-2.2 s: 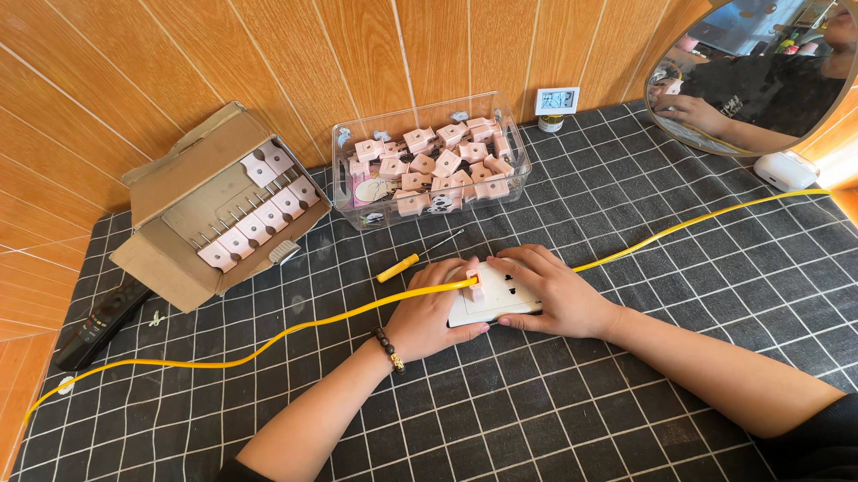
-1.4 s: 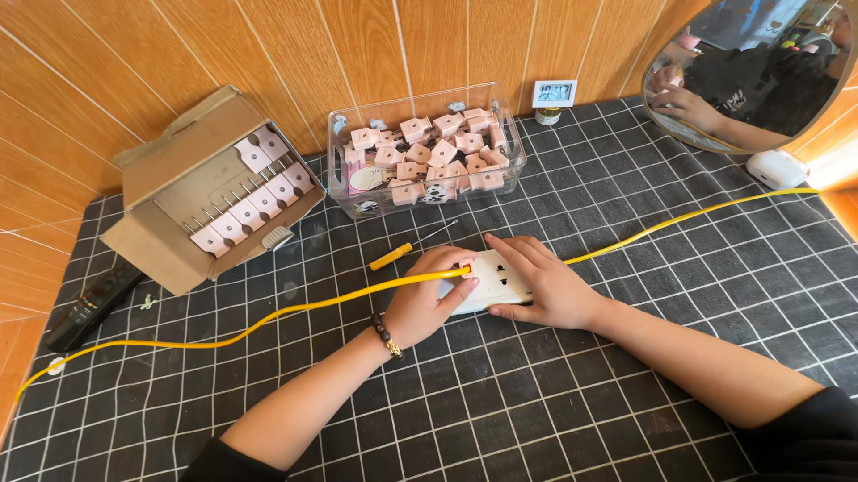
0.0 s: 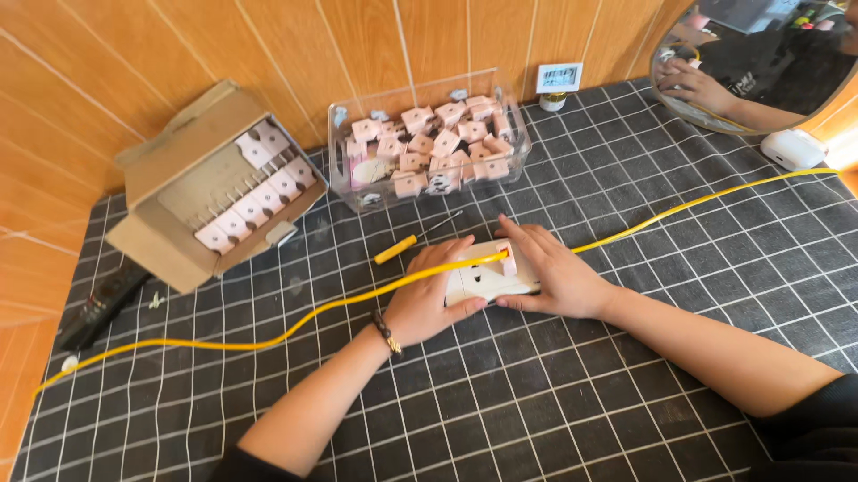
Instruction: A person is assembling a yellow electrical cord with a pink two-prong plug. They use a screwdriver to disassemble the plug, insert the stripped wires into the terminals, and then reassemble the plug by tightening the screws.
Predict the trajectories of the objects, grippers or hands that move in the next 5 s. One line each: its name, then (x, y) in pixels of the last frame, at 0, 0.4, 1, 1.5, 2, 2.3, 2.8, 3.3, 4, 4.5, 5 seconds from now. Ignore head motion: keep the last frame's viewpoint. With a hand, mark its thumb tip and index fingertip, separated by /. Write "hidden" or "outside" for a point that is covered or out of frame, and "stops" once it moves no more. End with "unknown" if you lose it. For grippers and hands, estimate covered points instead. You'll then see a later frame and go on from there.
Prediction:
right hand: (500, 307)/(500, 221) (495, 303)/(497, 232) (493, 303)/(495, 236) (493, 301)/(492, 234) (492, 302)/(491, 234) (490, 302)/(489, 237) (494, 303)/(493, 234) (495, 303)/(499, 220) (495, 303)/(496, 227) (494, 303)/(497, 223) (493, 302)/(493, 235)

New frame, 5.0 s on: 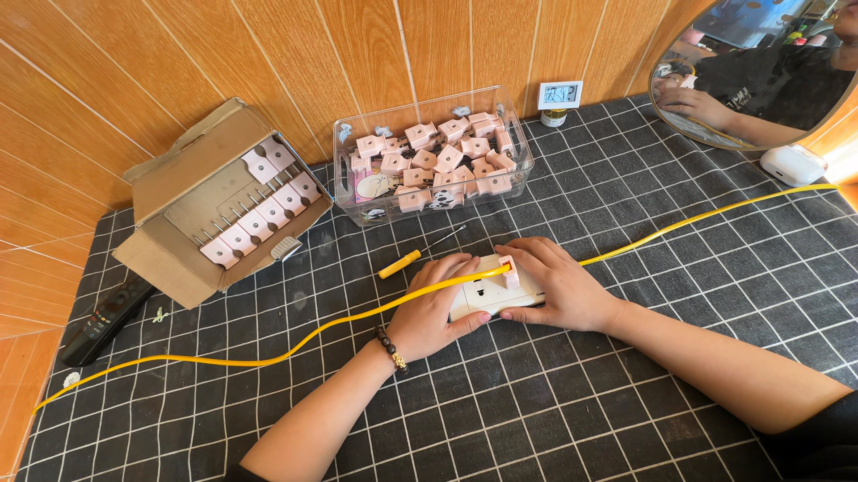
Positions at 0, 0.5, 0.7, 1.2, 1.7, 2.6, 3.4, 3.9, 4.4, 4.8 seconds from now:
left hand: (488, 317)/(478, 253) (486, 314)/(473, 245) (486, 314)/(480, 256) (487, 315)/(480, 255) (486, 316)/(479, 255) (486, 317)/(480, 254) (487, 316)/(476, 251) (488, 316)/(479, 255) (487, 317)/(479, 256) (486, 314)/(464, 241)
right hand: (499, 318)/(498, 251) (502, 319)/(500, 237) (499, 318)/(498, 251) (499, 317)/(497, 250) (501, 318)/(497, 250) (500, 319)/(497, 251) (500, 319)/(497, 252) (499, 318)/(498, 251) (499, 317)/(498, 250) (503, 318)/(504, 235)

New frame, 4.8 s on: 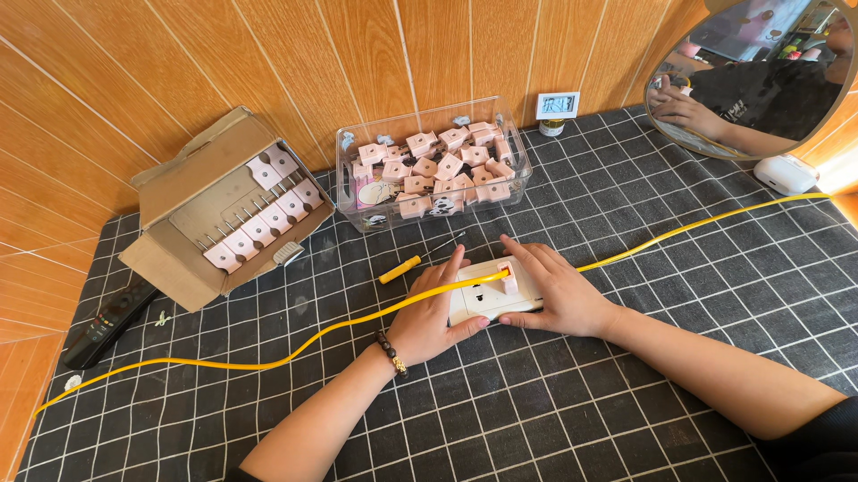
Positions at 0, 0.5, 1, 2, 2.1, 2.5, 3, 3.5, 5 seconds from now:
left hand: (485, 320)/(463, 247) (485, 321)/(479, 263) (485, 322)/(478, 260) (486, 319)/(472, 251) (485, 319)/(468, 250) (485, 321)/(479, 263) (485, 321)/(479, 262) (485, 318)/(466, 248) (486, 323)/(477, 260)
right hand: (501, 324)/(502, 241) (498, 324)/(498, 259) (498, 325)/(496, 255) (498, 324)/(497, 256) (500, 324)/(501, 248) (497, 324)/(496, 258) (498, 324)/(496, 257) (500, 324)/(500, 242) (500, 325)/(500, 247)

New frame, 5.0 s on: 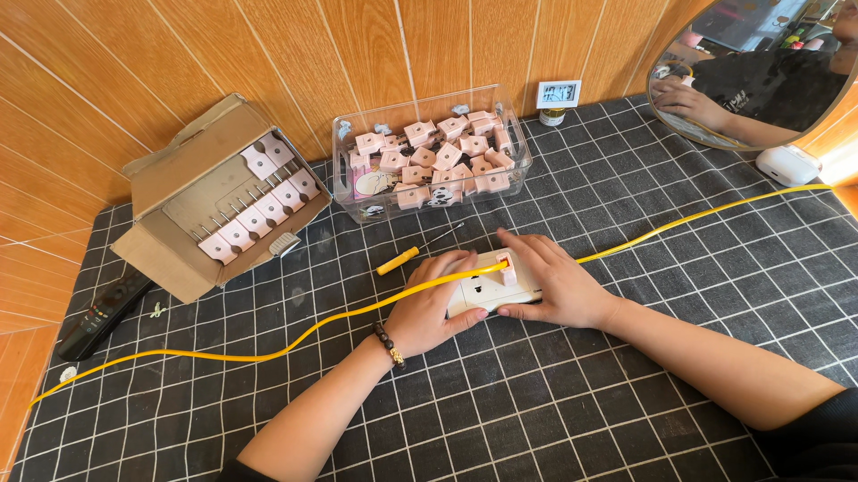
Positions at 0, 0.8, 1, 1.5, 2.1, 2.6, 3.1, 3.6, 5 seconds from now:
white power socket box: (491, 283) (491, 283) (491, 283) (492, 283) (491, 284) (491, 283) (483, 281) (622, 139) (620, 167)
yellow electrical cord: (286, 351) (286, 351) (286, 351) (286, 351) (286, 351) (286, 351) (280, 395) (266, 375) (276, 333)
pink plug housing front half: (505, 268) (505, 268) (505, 268) (505, 268) (505, 268) (505, 268) (501, 296) (475, 269) (505, 252)
left hand: (485, 314)/(476, 251) (486, 312)/(476, 253) (485, 313)/(476, 248) (484, 312)/(478, 254) (485, 314)/(476, 251) (483, 312)/(478, 257) (502, 348)/(523, 309) (487, 321)/(494, 276) (433, 275)/(444, 259)
right hand: (499, 316)/(499, 237) (496, 313)/(494, 246) (496, 316)/(496, 248) (496, 316)/(496, 248) (497, 316)/(496, 248) (500, 316)/(500, 239) (496, 319)/(498, 252) (603, 166)/(683, 111) (511, 244)/(490, 235)

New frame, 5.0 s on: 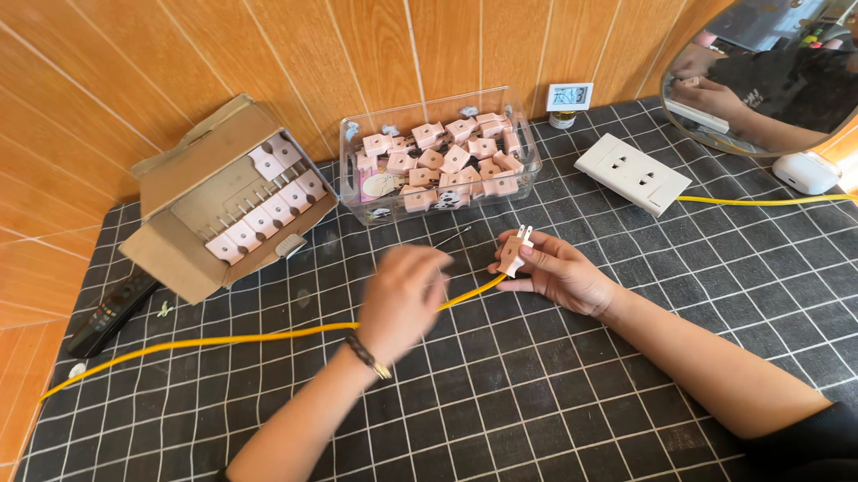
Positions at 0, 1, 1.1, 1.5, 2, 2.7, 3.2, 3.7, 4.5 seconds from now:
pink plug housing front half: (512, 256) (519, 240) (516, 239) (515, 239) (519, 238) (513, 245) (512, 242) stops
yellow-handled screwdriver: hidden (462, 269) (462, 269) (463, 267) (447, 262) stops
left hand: (439, 278)/(450, 262) (449, 278)/(468, 262) (450, 278)/(468, 263) (448, 280)/(466, 267) (446, 270)/(446, 238) (426, 255)/(437, 251) (430, 256)/(445, 263) (448, 270)/(450, 252) (444, 267)/(451, 246)
right hand: (519, 248)/(498, 238) (534, 229)/(506, 218) (532, 230)/(505, 219) (521, 246)/(510, 222) (522, 248)/(517, 221) (513, 257)/(514, 223) (514, 254)/(513, 223) (516, 252)/(513, 225) (513, 247)/(511, 222)

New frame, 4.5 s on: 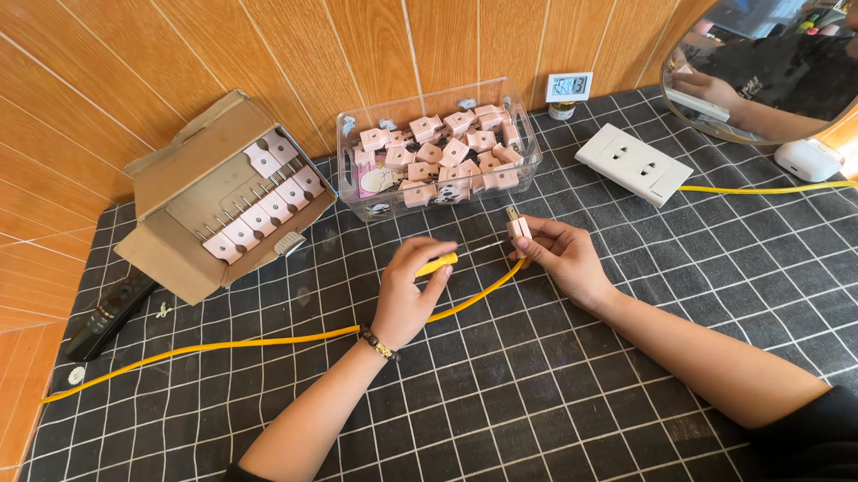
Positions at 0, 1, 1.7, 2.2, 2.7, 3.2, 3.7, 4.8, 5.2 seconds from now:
pink plug housing front half: (516, 232) (514, 231) (515, 231) (516, 234) (517, 228) (511, 231) (541, 196) stops
pink plug housing back half: (524, 229) (525, 229) (527, 228) (539, 229) (545, 230) (544, 227) (578, 198) stops
yellow-handled screwdriver: (445, 261) (449, 263) (449, 263) (451, 266) (452, 262) (478, 306) (470, 296) (462, 285) (479, 312)
left hand: (446, 263)/(453, 242) (440, 255)/(450, 258) (440, 257)/(449, 258) (443, 258)/(451, 256) (457, 266)/(453, 248) (471, 305)/(472, 296) (466, 294)/(467, 283) (455, 289)/(455, 279) (469, 306)/(475, 298)
right hand: (516, 241)/(513, 216) (513, 243)/(511, 218) (513, 243)/(511, 218) (509, 245)/(516, 214) (511, 243)/(519, 231) (535, 220)/(536, 200) (528, 237)/(534, 187) (536, 232)/(525, 212) (523, 233)/(518, 227)

